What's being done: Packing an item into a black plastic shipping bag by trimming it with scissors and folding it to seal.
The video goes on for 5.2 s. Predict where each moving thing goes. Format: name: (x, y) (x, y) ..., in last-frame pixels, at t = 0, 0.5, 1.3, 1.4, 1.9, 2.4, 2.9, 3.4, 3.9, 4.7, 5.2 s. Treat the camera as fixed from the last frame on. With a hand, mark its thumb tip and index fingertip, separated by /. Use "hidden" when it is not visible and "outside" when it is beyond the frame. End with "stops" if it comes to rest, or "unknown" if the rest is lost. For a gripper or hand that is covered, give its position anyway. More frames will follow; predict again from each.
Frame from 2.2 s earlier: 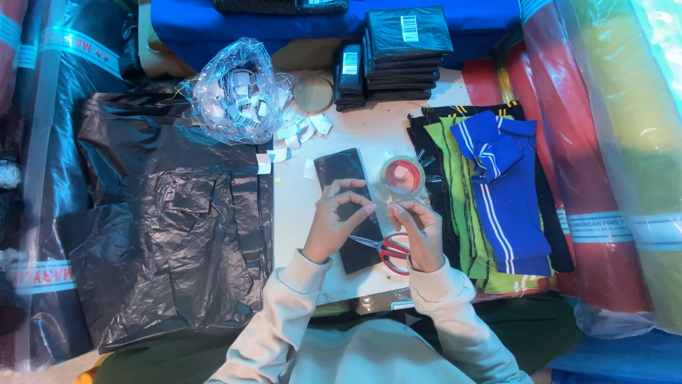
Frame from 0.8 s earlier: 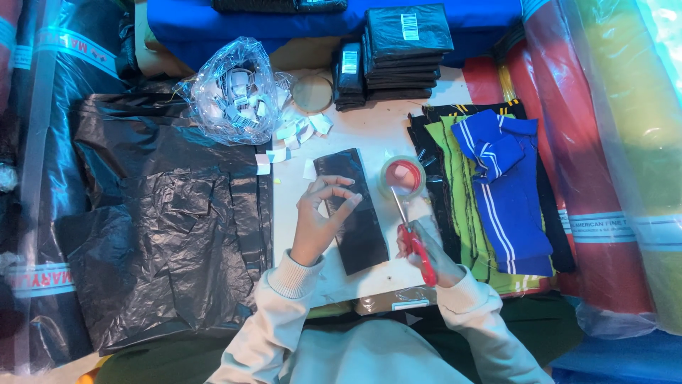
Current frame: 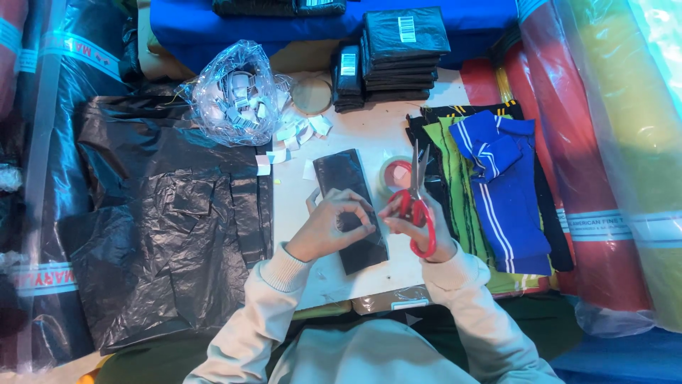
red-handled scissors: (416, 201) (431, 198) (409, 219) (398, 240) (392, 236) (393, 233) (400, 228) (402, 236) (397, 257) (399, 257) (417, 249)
strip of clear tape: (376, 223) (390, 207) (358, 192) (359, 190) (375, 200) (374, 199) (360, 196) (375, 196) (382, 189) (385, 187) (362, 183)
left hand: (372, 225)/(366, 227) (360, 202)/(347, 171) (354, 192)/(355, 198) (355, 189)/(354, 195) (367, 199)/(364, 204) (370, 197)/(368, 204) (354, 189)/(325, 148) (373, 193)/(340, 148) (382, 187)/(345, 156) (384, 186)/(348, 152) (362, 182)/(362, 182)
right hand: (382, 221)/(387, 208) (393, 206)/(407, 196) (401, 229)/(391, 225) (395, 255)/(380, 246) (383, 248)/(377, 237) (384, 237)/(380, 245) (394, 237)/(408, 229) (406, 249)/(412, 230) (397, 267)/(405, 257) (399, 269)/(409, 259) (402, 254)/(412, 248)

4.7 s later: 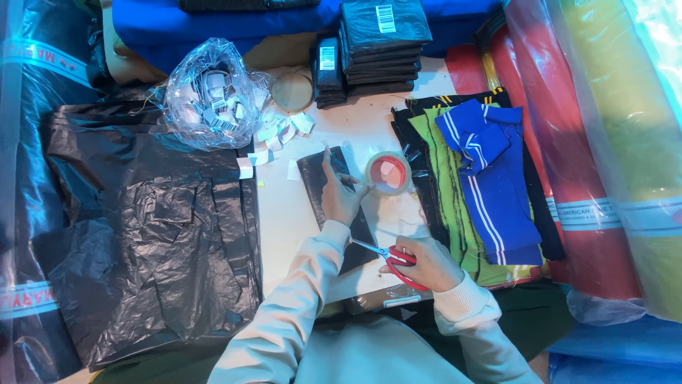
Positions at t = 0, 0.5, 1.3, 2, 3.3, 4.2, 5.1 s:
red-handled scissors: (388, 256) (404, 248) (425, 230) (387, 238) (389, 243) (393, 242) (391, 232)
strip of clear tape: (370, 186) (345, 184) (342, 184) (366, 207) (362, 214) (363, 217) (347, 204)
left hand: (369, 184)/(330, 151) (344, 183)/(345, 183) (331, 189)/(336, 181) (365, 212)/(363, 204) (357, 214)/(329, 170) (357, 218)/(335, 176) (340, 204)/(344, 211)
right hand: (388, 269)/(397, 258) (389, 255)/(399, 248) (421, 235)/(414, 238) (380, 256)/(375, 245) (386, 259)/(380, 255) (382, 248)/(391, 258) (389, 245)/(400, 233)

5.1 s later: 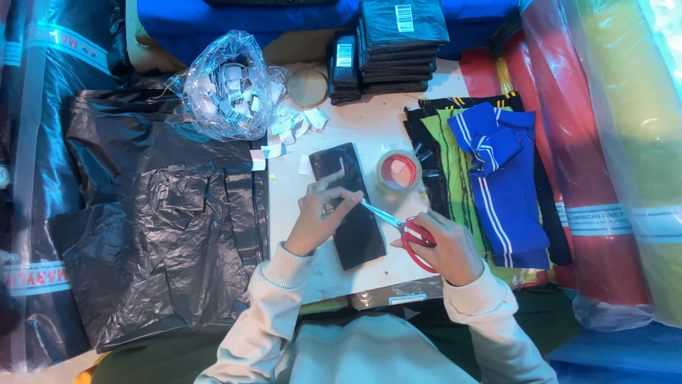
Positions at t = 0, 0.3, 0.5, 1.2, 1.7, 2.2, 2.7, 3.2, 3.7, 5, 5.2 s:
red-handled scissors: (403, 227) (405, 228) (402, 236) (399, 247) (397, 246) (410, 236) (407, 200) (424, 203) (415, 211) (394, 239) (398, 246)
strip of clear tape: (361, 197) (367, 201) (365, 182) (376, 173) (369, 182) (360, 196) (372, 221) (375, 202) (370, 200) (371, 202) (359, 200)
left hand: (355, 197)/(357, 205) (366, 199)/(362, 205) (363, 179)/(359, 185) (370, 169)/(364, 174) (366, 171)/(343, 154) (352, 195)/(331, 163) (365, 226)/(367, 186) (366, 204)/(367, 201) (362, 199)/(362, 205) (362, 200)/(369, 209) (355, 198)/(358, 203)
right hand: (400, 240)/(411, 228) (408, 242)/(412, 230) (407, 251)/(412, 234) (402, 259)/(410, 246) (402, 259)/(409, 246) (402, 256)/(398, 244) (372, 215)/(383, 197) (390, 204)/(405, 195) (385, 220)/(397, 208) (385, 248)/(385, 251) (383, 243)/(392, 233)

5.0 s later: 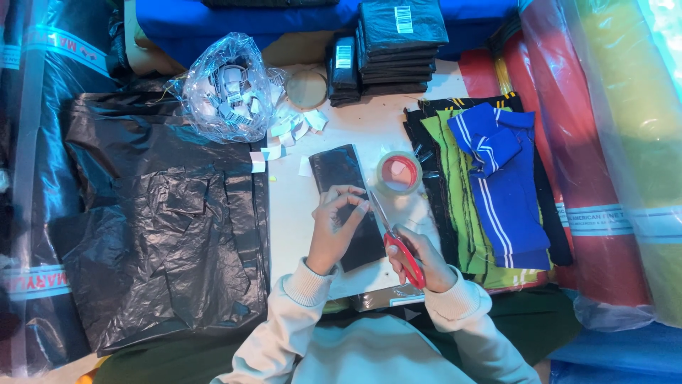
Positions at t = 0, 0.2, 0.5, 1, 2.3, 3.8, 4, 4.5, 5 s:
red-handled scissors: (394, 240) (398, 247) (398, 227) (406, 238) (410, 229) (418, 243) stops
black plastic shipping bag: (347, 208) (347, 208) (347, 208) (347, 208) (347, 208) (342, 227) (340, 230) (332, 238) (333, 237)
strip of clear tape: (371, 203) (359, 201) (365, 212) (373, 228) (371, 171) hidden hidden hidden hidden
left hand: (362, 201)/(368, 210) (355, 199)/(358, 204) (327, 197)/(301, 168) (369, 228)/(346, 182) (372, 166)/(338, 136) (320, 198)/(273, 160) (317, 203)/(270, 168) (313, 194)/(276, 169) (305, 226)/(269, 199)
right hand: (385, 249)/(385, 252) (383, 243)/(392, 234) (400, 239)/(406, 220) (407, 249)/(412, 236) (405, 232)/(412, 231) (348, 240)/(355, 219) (339, 218)/(337, 203) (339, 204)/(329, 195) (323, 199)/(320, 190)

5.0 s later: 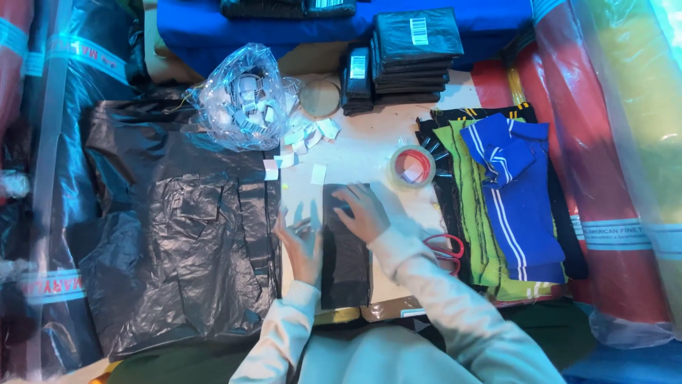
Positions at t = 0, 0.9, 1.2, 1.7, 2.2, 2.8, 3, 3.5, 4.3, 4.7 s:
left hand: (318, 234)/(283, 207) (325, 209)/(293, 171) (328, 209)/(312, 170) (326, 216)/(315, 179) (325, 219)/(322, 191) (327, 216)/(305, 183) (326, 217)/(304, 183) (328, 219)/(319, 188) (328, 221)/(341, 181) (331, 223)/(346, 183)
right hand: (336, 207)/(334, 199) (336, 207)/(339, 186) (327, 196)/(343, 177) (338, 204)/(347, 177) (338, 208)/(344, 174) (333, 208)/(335, 188) (345, 200)/(347, 183) (340, 209)/(337, 199) (363, 209)/(376, 188) (359, 205)/(376, 179)

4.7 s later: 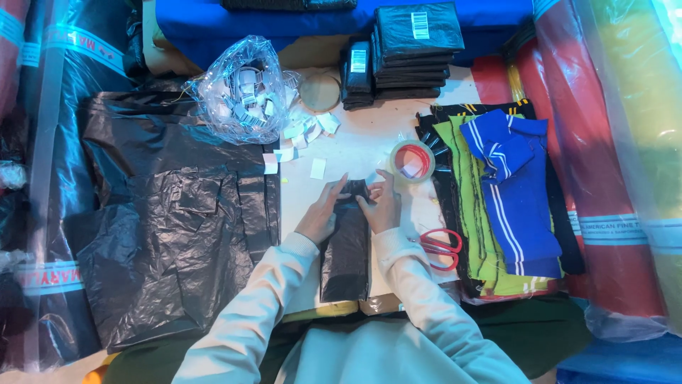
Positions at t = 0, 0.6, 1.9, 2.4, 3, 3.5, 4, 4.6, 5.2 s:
left hand: (331, 216)/(347, 176) (334, 215)/(348, 173) (328, 215)/(342, 178) (328, 213)/(334, 175) (328, 212)/(335, 174) (329, 212)/(331, 173) (328, 214)/(330, 172) (329, 214)/(327, 173) (326, 211)/(330, 180)
right hand: (359, 199)/(377, 173) (356, 199)/(364, 177) (362, 204)/(364, 195) (346, 197)/(346, 169) (343, 194)/(341, 167) (342, 189)/(341, 168) (348, 195)/(345, 177) (349, 194)/(343, 187) (351, 195)/(350, 189)

